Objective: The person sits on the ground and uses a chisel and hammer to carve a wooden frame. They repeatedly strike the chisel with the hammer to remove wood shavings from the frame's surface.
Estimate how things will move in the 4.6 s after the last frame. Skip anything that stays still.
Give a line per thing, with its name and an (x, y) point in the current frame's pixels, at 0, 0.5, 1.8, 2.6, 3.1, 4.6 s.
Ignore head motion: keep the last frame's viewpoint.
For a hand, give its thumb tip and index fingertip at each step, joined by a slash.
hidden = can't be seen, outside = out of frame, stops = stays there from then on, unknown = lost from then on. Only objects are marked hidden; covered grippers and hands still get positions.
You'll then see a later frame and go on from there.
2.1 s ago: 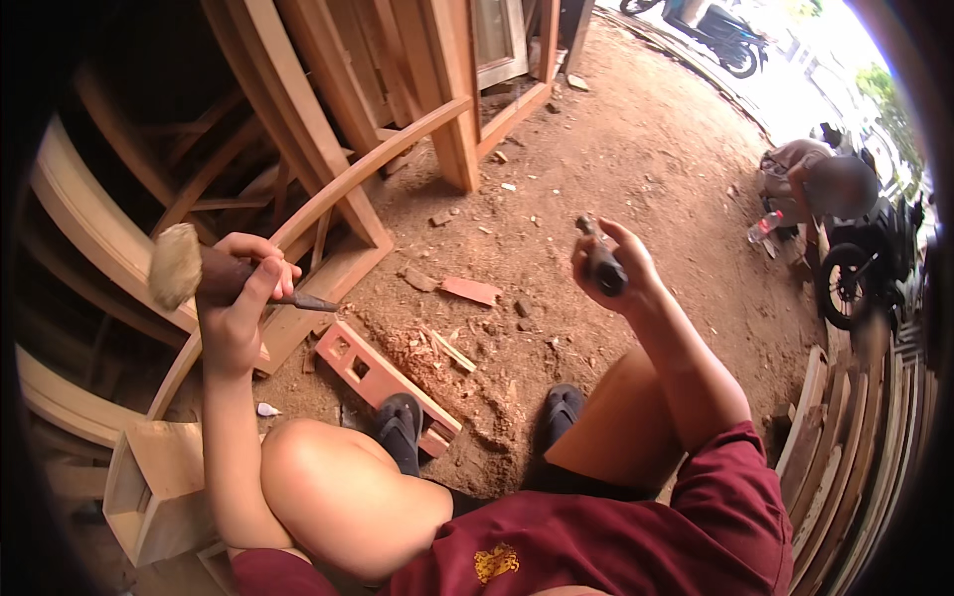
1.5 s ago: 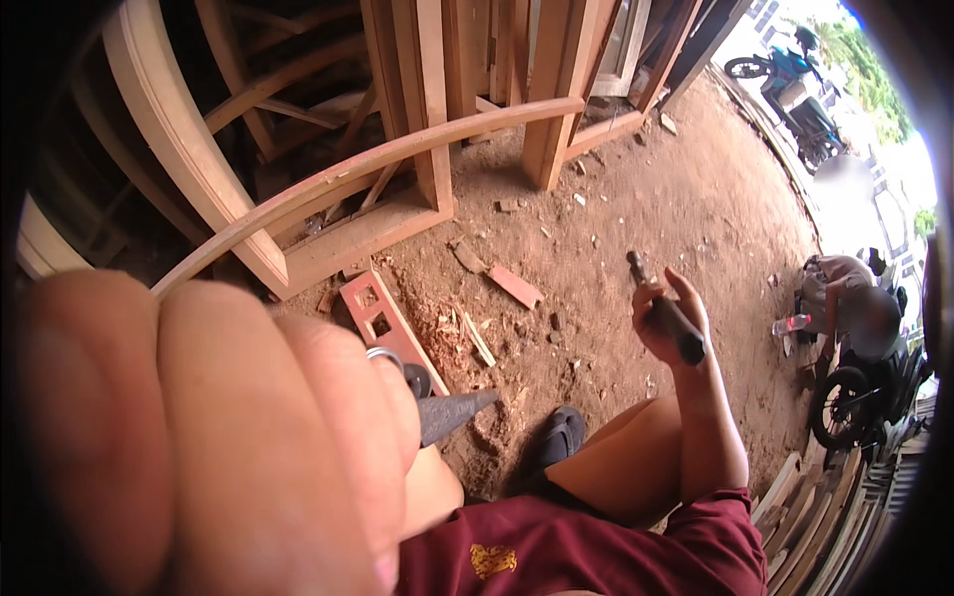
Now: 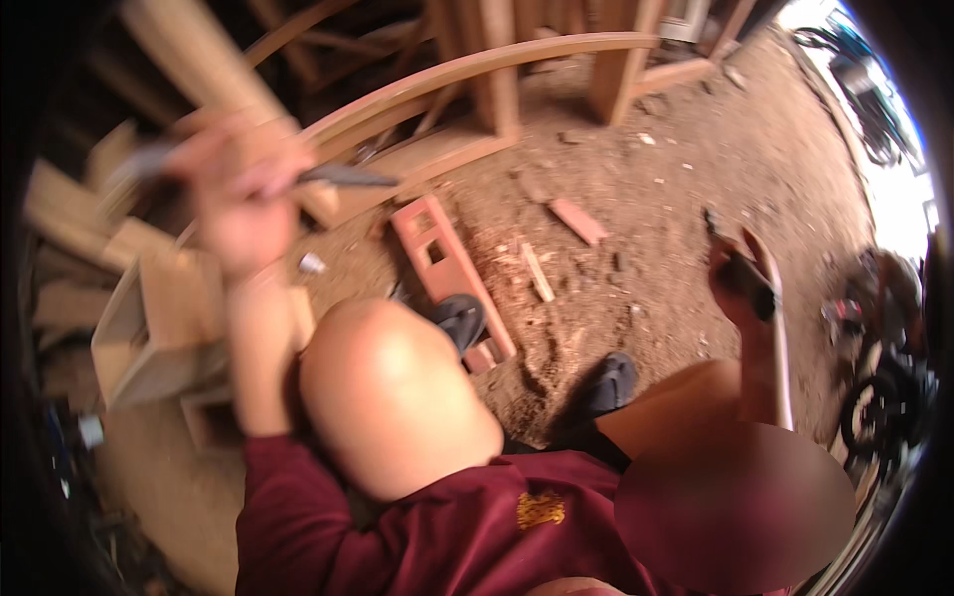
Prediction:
wood chisel with frayed wooden handle: (261, 171) (380, 214) (381, 205) (382, 200) (386, 202) (403, 205)
ball-peen hammer with black handle: (738, 268) (703, 266) (666, 247) (657, 238) (647, 239) (406, 195)
left hand: (227, 121)/(252, 131) (383, 194)/(387, 203) (387, 186)/(389, 199) (391, 182)/(391, 194) (398, 183)/(397, 193) (421, 197)/(418, 195)
right hand: (741, 224)/(726, 233) (709, 231)/(689, 241) (663, 239)/(658, 242) (661, 229)/(649, 244) (643, 240)/(639, 257) (389, 188)/(419, 232)

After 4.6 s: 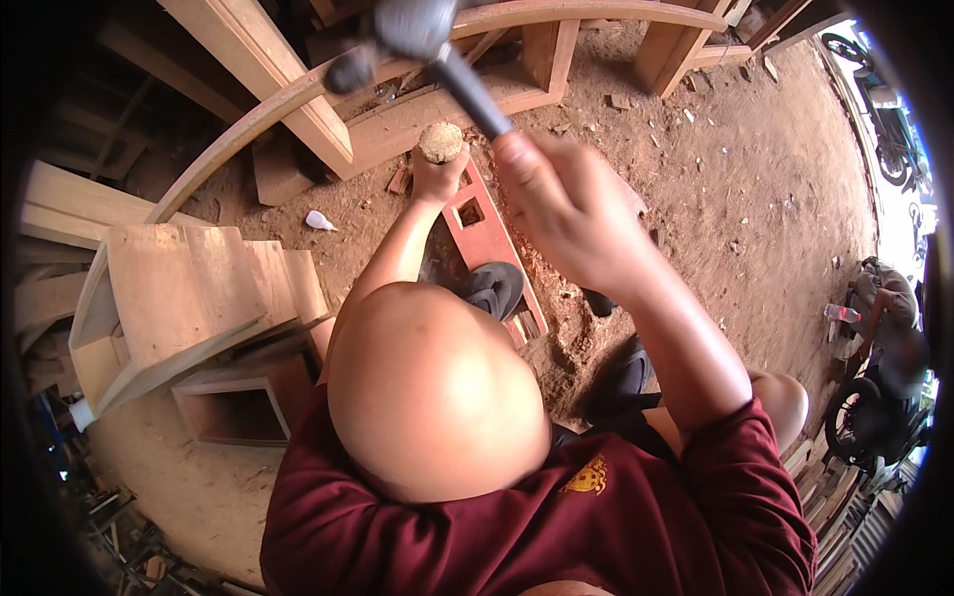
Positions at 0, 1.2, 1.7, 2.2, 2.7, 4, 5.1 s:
wood chisel with frayed wooden handle: (443, 153) (416, 133) (427, 135) (442, 155) (445, 151) (498, 210) (484, 231)
ball-peen hammer with black handle: (510, 152) (700, 222) (694, 220) (517, 185) (542, 215) (609, 286) (556, 316)
left hand: (466, 146)/(462, 143) (439, 123)/(436, 134) (450, 125)/(445, 141) (472, 132)/(467, 137) (477, 154)/(468, 142) (510, 224)/(501, 207) (511, 241)/(496, 235)
right hand: (496, 140)/(513, 202) (741, 203)/(681, 259) (734, 199)/(674, 258) (493, 172)/(531, 207) (527, 191)/(546, 232) (568, 294)/(567, 318) (538, 309)/(547, 314)

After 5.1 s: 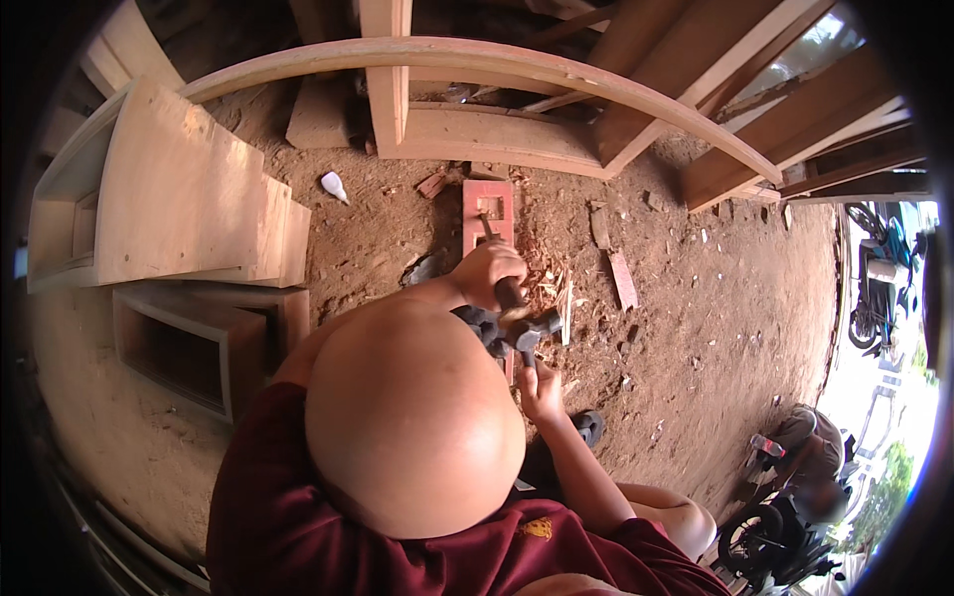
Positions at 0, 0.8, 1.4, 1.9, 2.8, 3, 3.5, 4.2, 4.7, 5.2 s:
wood chisel with frayed wooden handle: (501, 273) (489, 277) (487, 276) (483, 273) (487, 268) (483, 271) (485, 268) (480, 281) (466, 192) (463, 143)
ball-peen hammer with black handle: (532, 375) (525, 395) (524, 404) (521, 400) (520, 396) (507, 384) (514, 375) (533, 381) (584, 369) (583, 360)
left hand: (521, 292)/(511, 282) (505, 288)/(497, 281) (501, 289)/(496, 281) (497, 288)/(493, 277) (499, 277)/(494, 266) (500, 283)/(494, 273) (498, 280)/(494, 269) (491, 294)/(494, 293) (490, 196)/(509, 177) (489, 157)/(482, 143)
right hand: (521, 365)/(521, 369) (513, 387)/(512, 384) (500, 387)/(503, 379) (502, 373)/(508, 373) (509, 387)/(506, 382) (495, 377)/(499, 374) (506, 360)/(509, 364) (526, 371)/(526, 386) (593, 349)/(577, 375) (589, 345)/(571, 370)

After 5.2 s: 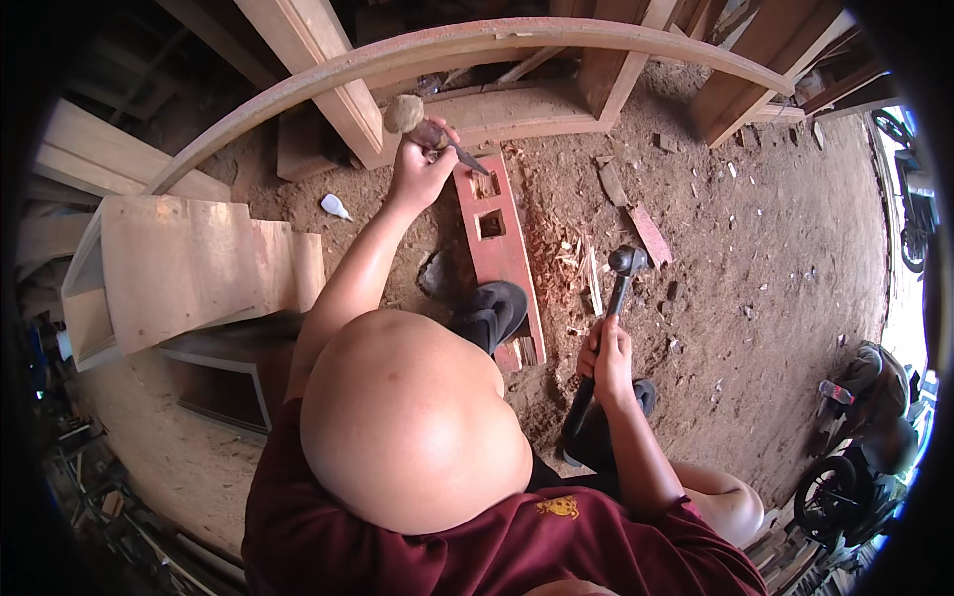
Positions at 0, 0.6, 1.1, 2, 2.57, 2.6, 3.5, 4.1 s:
wood chisel with frayed wooden handle: (429, 136) (459, 164) (442, 179) (449, 155) (475, 131) (476, 132) (492, 147) (472, 155)
ball-peen hammer with black handle: (608, 331) (610, 332) (609, 326) (611, 326) (616, 320) (615, 320) (567, 206) (573, 252)
left hand: (460, 142)/(450, 130) (479, 162)/(468, 167) (468, 169)/(451, 169) (474, 144)/(465, 146) (494, 124)/(489, 131) (495, 125)/(490, 131) (514, 157)/(513, 137) (497, 147)/(496, 147)
right hand: (612, 314)/(598, 343) (613, 310)/(601, 340) (612, 309)/(600, 339) (615, 305)/(601, 335) (627, 301)/(605, 336) (628, 300)/(605, 336) (545, 176)/(555, 215) (559, 228)/(565, 265)

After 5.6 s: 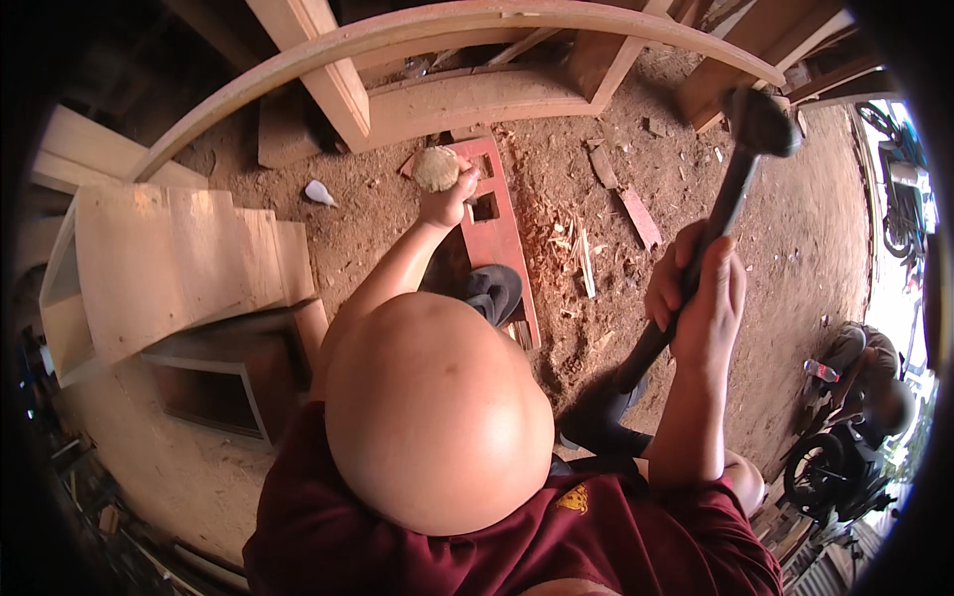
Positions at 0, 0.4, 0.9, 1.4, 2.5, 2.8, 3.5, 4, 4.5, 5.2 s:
wood chisel with frayed wooden handle: (450, 182) (507, 226) (506, 216) (491, 239) (432, 165) (446, 136) (490, 127) (481, 146) (484, 153) (479, 170)
ball-peen hammer with black handle: (704, 256) (664, 306) (619, 332) (569, 329) (612, 320) (621, 309) (704, 104) (563, 199) (568, 224) (638, 290)
left hand: (474, 174)/(468, 184) (524, 245)/(510, 228) (523, 232)/(504, 211) (510, 256)/(496, 241) (457, 157)/(454, 175) (467, 122)/(458, 144) (514, 129)/(511, 135) (516, 140)/(516, 130) (512, 160)/(514, 142) (513, 181)/(500, 173)
right hand: (732, 237)/(681, 260) (683, 283)/(652, 310) (629, 321)/(608, 339) (547, 329)/(562, 326) (611, 307)/(601, 326) (626, 294)/(609, 321) (697, 73)/(648, 117) (552, 170)/(570, 194) (553, 203)/(560, 243) (657, 253)/(633, 298)

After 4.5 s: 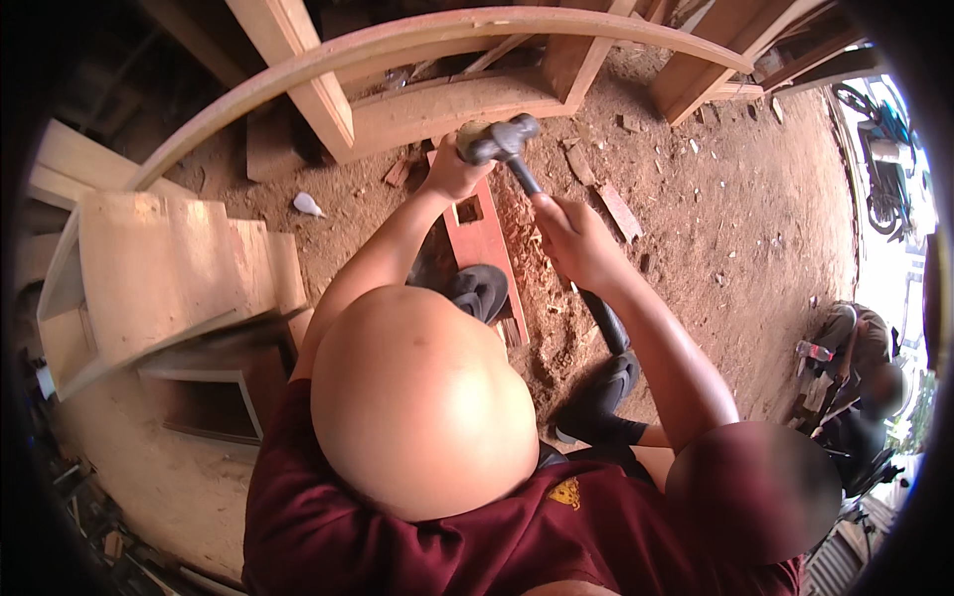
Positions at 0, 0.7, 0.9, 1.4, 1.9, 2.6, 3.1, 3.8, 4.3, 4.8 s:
wood chisel with frayed wooden handle: (470, 155) (465, 172) (450, 168) (472, 130) (466, 124) (476, 168) (488, 185) (495, 223) (483, 229) (476, 236)
ball-peen hammer with black handle: (552, 218) (622, 276) (631, 260) (645, 235) (665, 234) (574, 258) (560, 280) (586, 310) (545, 335) (525, 338)
left hand: (497, 161)/(498, 144) (498, 181)/(485, 174) (478, 175)/(469, 171) (501, 127)/(490, 144) (491, 127)/(482, 139) (504, 174)/(497, 163) (508, 196)/(503, 179) (514, 235)/(492, 223) (490, 244)/(478, 229) (485, 253)/(475, 235)
right hand: (536, 198)/(545, 237) (638, 240)/(617, 285) (655, 240)/(619, 283) (675, 210)/(622, 258) (696, 206)/(647, 246) (564, 241)/(560, 274) (556, 266)/(547, 296) (598, 301)/(576, 319) (508, 326)/(523, 314) (497, 331)/(509, 325)

